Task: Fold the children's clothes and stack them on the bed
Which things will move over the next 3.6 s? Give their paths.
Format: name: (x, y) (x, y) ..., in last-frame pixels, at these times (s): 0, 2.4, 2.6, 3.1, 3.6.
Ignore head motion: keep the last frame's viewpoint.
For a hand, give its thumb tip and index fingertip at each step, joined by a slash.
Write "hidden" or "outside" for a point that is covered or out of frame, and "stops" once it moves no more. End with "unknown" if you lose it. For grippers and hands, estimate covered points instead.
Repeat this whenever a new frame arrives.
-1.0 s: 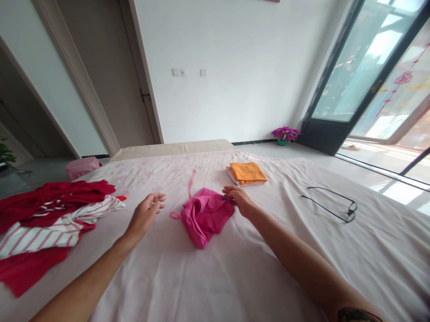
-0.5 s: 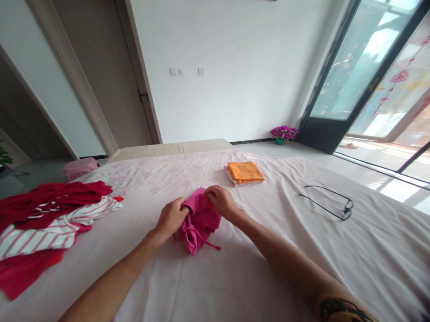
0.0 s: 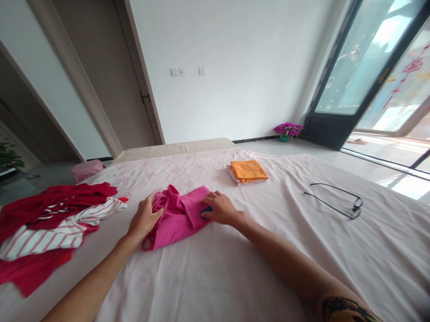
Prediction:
bright pink garment: (179, 216) (86, 210) (69, 223) stops
orange garment: (249, 170) (230, 160) (203, 153) (187, 205) (185, 212)
left hand: (161, 208)/(156, 195) (125, 195)/(120, 182) (167, 199)/(159, 180) (162, 207)/(163, 200) (112, 209)/(115, 202)
right hand: (203, 215)/(202, 205) (237, 152)/(233, 155) (223, 145)/(221, 146) (238, 179)/(235, 175) (215, 202)/(209, 195)

